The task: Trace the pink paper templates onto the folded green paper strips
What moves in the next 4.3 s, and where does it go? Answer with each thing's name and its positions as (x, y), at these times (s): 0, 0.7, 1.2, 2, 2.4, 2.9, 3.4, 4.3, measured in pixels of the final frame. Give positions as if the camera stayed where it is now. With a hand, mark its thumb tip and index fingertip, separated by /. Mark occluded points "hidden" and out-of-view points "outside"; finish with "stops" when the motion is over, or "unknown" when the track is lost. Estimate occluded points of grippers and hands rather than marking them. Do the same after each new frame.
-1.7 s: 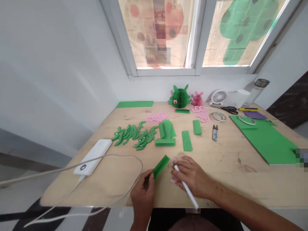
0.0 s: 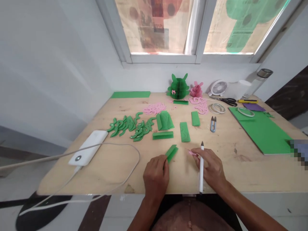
folded green paper strip: (170, 154) (178, 159) stops
pink curvy paper template: (193, 153) (175, 157) (175, 158) (175, 158) (175, 159) (176, 158) (176, 160) (171, 156)
white pen: (202, 168) (185, 174) (188, 175) (189, 171) stops
left hand: (166, 163)/(168, 159) (172, 173)/(179, 168) (174, 170)/(176, 160) (173, 168)/(177, 162) (173, 168)/(177, 163) (176, 169)/(177, 165) (172, 165)/(175, 167) (171, 166)/(175, 164)
right hand: (195, 157)/(191, 152) (180, 166)/(175, 156) (183, 166)/(176, 158) (185, 163)/(178, 156) stops

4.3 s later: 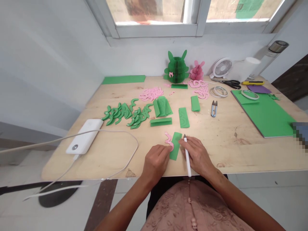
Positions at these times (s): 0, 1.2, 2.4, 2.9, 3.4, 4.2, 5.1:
pink curvy paper template: (169, 142) (175, 142) (176, 146) stops
left hand: (169, 151)/(174, 150) (168, 152)/(171, 149) (175, 163)/(179, 153) (172, 159)/(179, 152) (173, 154)/(176, 145) (174, 153)/(176, 143) (172, 151)/(175, 144)
right hand: (185, 150)/(177, 141) (184, 149)/(177, 142) (182, 149)/(174, 141) (182, 151)/(174, 144) (181, 151)/(173, 143) (182, 152)/(174, 143) (182, 154)/(173, 146)

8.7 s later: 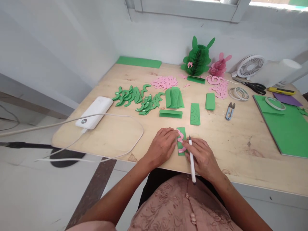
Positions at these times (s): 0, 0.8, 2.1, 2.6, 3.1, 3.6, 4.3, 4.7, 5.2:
white pen: (192, 160) (192, 160) (192, 159) (192, 160) (193, 163) (193, 164) (193, 164) (195, 163) (206, 131)
left hand: (175, 142)/(181, 138) (176, 141)/(179, 141) (177, 144)/(179, 142) (179, 147)/(179, 141) stops
right hand: (187, 153)/(180, 146) (187, 152)/(181, 146) (187, 152)/(180, 145) (187, 152)/(180, 145) (188, 153)/(180, 148) (188, 153)/(180, 147) (188, 153)/(180, 147) (189, 152)/(182, 146) (192, 127)/(188, 127)

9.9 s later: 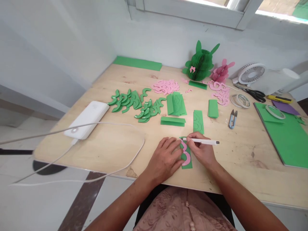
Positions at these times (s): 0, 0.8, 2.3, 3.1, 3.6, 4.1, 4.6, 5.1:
white pen: (200, 141) (201, 141) (202, 142) (205, 145) (207, 147) (207, 148) (209, 148) (210, 151)
right hand: (188, 139)/(187, 142) (190, 140)/(189, 143) (190, 141)/(190, 144) (192, 144)/(191, 146) (194, 146)/(193, 149) (194, 146)/(193, 149) (195, 146)/(195, 149) (195, 149)/(195, 152)

